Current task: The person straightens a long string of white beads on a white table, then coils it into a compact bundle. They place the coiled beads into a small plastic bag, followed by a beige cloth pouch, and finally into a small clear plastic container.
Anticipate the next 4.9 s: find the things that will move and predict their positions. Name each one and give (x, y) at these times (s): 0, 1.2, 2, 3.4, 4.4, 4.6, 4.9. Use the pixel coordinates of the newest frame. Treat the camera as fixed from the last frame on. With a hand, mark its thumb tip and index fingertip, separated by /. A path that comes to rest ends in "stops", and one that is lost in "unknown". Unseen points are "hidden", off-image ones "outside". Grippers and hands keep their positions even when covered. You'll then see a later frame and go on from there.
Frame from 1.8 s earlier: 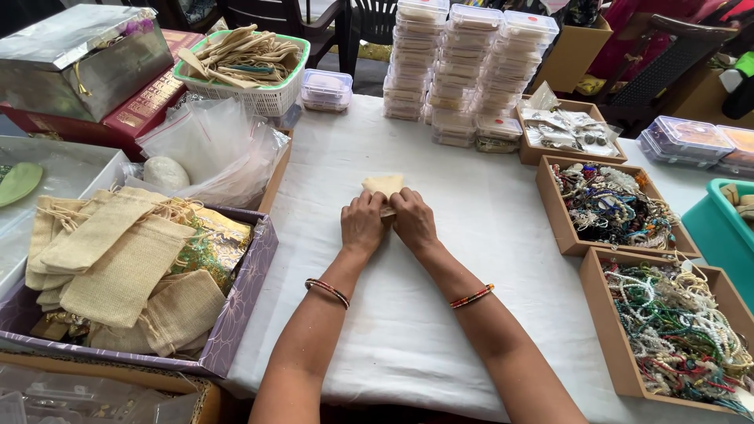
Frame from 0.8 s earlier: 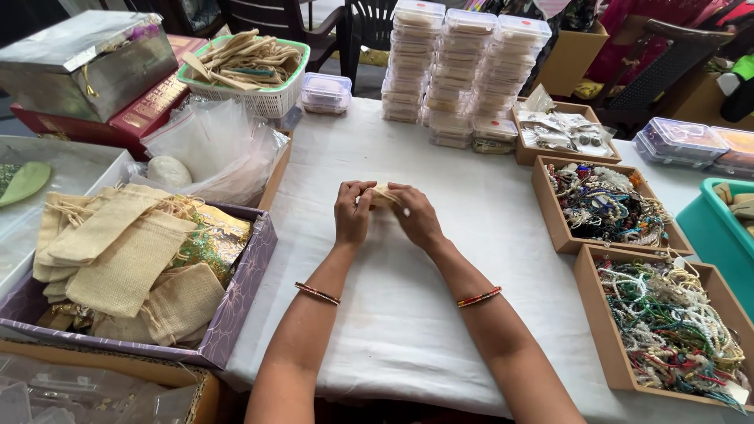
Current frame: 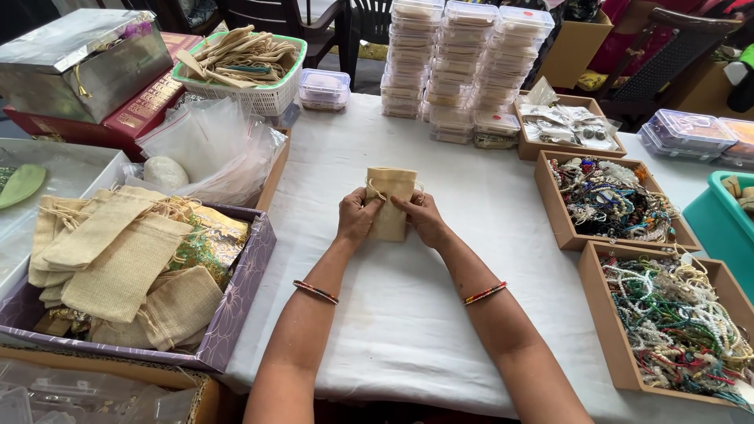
beige cloth pouch: (389, 204) (388, 221) (390, 225) (384, 188) stops
left hand: (383, 196)/(383, 198) (375, 201)/(368, 203) (373, 197)/(372, 195) (365, 202)/(355, 176) (377, 211)/(381, 208) (379, 209)/(382, 204) (385, 212)/(386, 205)
right hand: (396, 197)/(391, 195) (403, 196)/(410, 199) (398, 208)/(399, 200) (397, 204)/(397, 200) (398, 209)/(399, 195) (399, 213)/(400, 211) (397, 223)/(397, 221)

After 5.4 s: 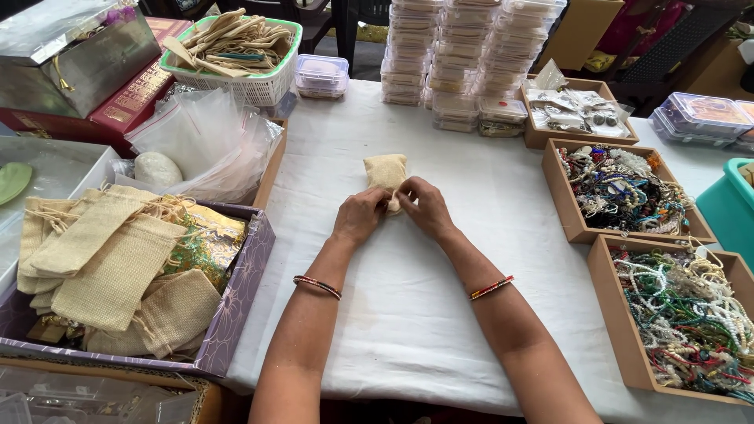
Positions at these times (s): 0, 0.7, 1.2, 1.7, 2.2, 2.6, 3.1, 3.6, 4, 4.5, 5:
beige cloth pouch: (385, 178) (388, 176) (388, 188) (387, 191) (390, 200) (392, 202) (396, 207) (388, 203) stops
left hand: (387, 204)/(390, 197) (395, 200)/(390, 192) (385, 196)/(388, 174) (384, 201)/(377, 194) (384, 197)/(381, 193) (380, 193)/(384, 186) (396, 203)/(390, 200) (385, 195)/(378, 186) (387, 203)/(380, 181) (390, 194)/(377, 181) (393, 197)/(386, 190)

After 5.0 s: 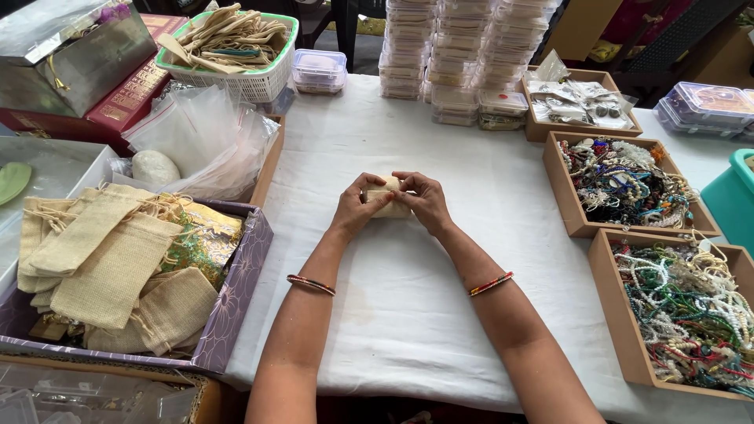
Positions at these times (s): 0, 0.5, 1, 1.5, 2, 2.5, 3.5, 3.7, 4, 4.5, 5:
left hand: (392, 194)/(385, 187) (367, 178)/(369, 178) (390, 205)/(378, 182) (390, 209)/(370, 177) (382, 205)/(366, 176) (279, 214)/(260, 208) outside/(164, 410) outside/(147, 379) outside/(140, 380) (145, 414)/(137, 407) outside/(125, 407)
right hand: (393, 191)/(399, 193) (381, 206)/(372, 187) (388, 203)/(384, 179) (381, 209)/(381, 182) (376, 208)/(375, 187) (377, 207)/(376, 188) stops

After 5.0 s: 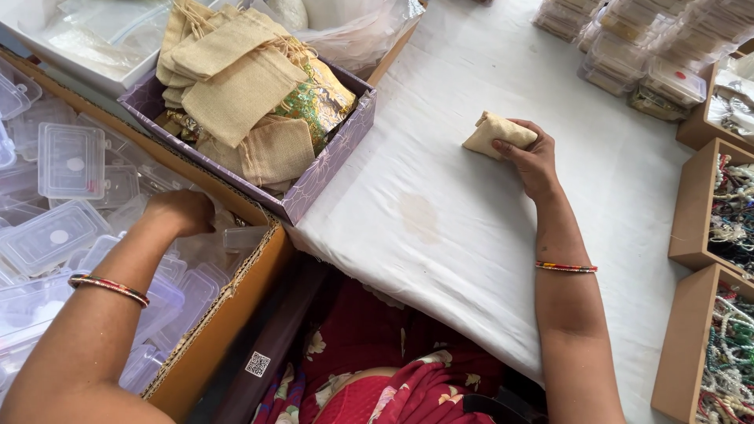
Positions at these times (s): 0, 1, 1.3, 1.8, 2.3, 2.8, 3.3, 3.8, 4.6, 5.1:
beige cloth pouch: (497, 135) (492, 133) (493, 133) (496, 132) (496, 134) (493, 133) (492, 133) (491, 131) (494, 133) (529, 126)
small clear plastic container: hidden hidden hidden hidden hidden hidden hidden hidden (132, 64) (493, 106)
left hand: (211, 231)/(209, 216) (202, 214)/(169, 207) (176, 250)/(173, 174) (156, 216)/(143, 179) (171, 205)/(148, 181) (189, 249)/(182, 212) (213, 303)/(239, 256) (220, 255)/(229, 246) (150, 104)/(61, 46) (511, 97)/(469, 66)
right hand: (494, 142)/(501, 123) (490, 139)/(497, 120) (491, 139)/(499, 120) (494, 140)/(501, 122) (493, 141)/(501, 122) (490, 140)/(498, 121) (489, 140)/(497, 121) (487, 138)/(497, 118) (491, 140)/(500, 121) (521, 121)/(534, 110)

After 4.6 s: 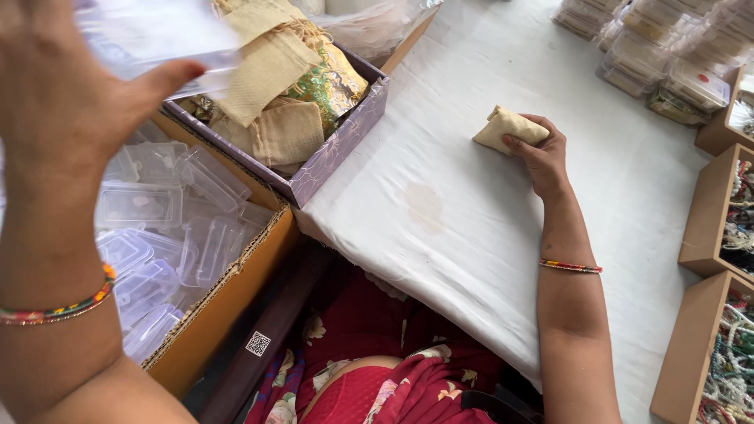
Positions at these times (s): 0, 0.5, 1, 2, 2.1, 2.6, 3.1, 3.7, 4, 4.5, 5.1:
beige cloth pouch: (508, 130) (545, 124) (536, 120) (551, 117) (558, 116) (580, 115) (564, 116) (523, 141) (517, 140) (520, 135) (530, 140)
small clear plastic container: hidden hidden hidden (446, 81) (496, 98) (509, 108) (516, 135) (518, 146) (516, 145) stops
small clear plastic container: (159, 45) (508, 101) hidden hidden hidden hidden hidden hidden hidden hidden hidden
left hand: (174, 85)/(94, 25) (526, 92)/(485, 60) (134, 114)/(65, 79) (447, 63)/(459, 22) (480, 118)/(497, 47) (510, 125)/(483, 89) (502, 156)/(521, 90) (499, 163)/(505, 120) (498, 161)/(490, 140) (498, 162)/(505, 103) (507, 161)/(513, 120)
right hand: (504, 137)/(515, 118) (536, 119)/(550, 109) (536, 116)/(550, 110) (549, 112)/(566, 107) (554, 111)/(572, 108) (587, 114)/(597, 110) (569, 116)/(578, 104) (524, 132)/(533, 132) (531, 119)/(530, 127) (514, 135)/(540, 118) (527, 146)/(532, 121)

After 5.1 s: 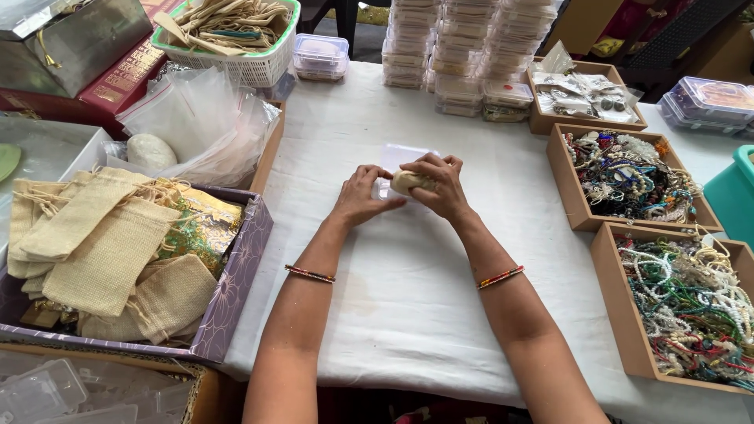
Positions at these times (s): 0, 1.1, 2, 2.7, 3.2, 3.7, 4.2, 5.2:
beige cloth pouch: (411, 184) (402, 191) (405, 198) (404, 196) (410, 192) (408, 193) (408, 192) (411, 169)
small clear plastic container: (398, 188) (405, 202) (407, 200) (408, 198) (410, 195) (407, 192) (408, 191) (411, 168)
left hand: (403, 207)/(391, 173) (407, 213)/(392, 179) (409, 219)/(405, 179) (412, 206)/(404, 180) (404, 192)/(402, 180) (403, 191)/(385, 171) (400, 207)/(401, 181) (405, 173)/(399, 152)
right hand: (411, 189)/(404, 169) (408, 184)/(409, 182) (398, 212)/(409, 189) (408, 195)/(408, 191) (406, 196)/(442, 170) (406, 199)/(412, 173) (415, 200)/(409, 179) (416, 180)/(416, 152)

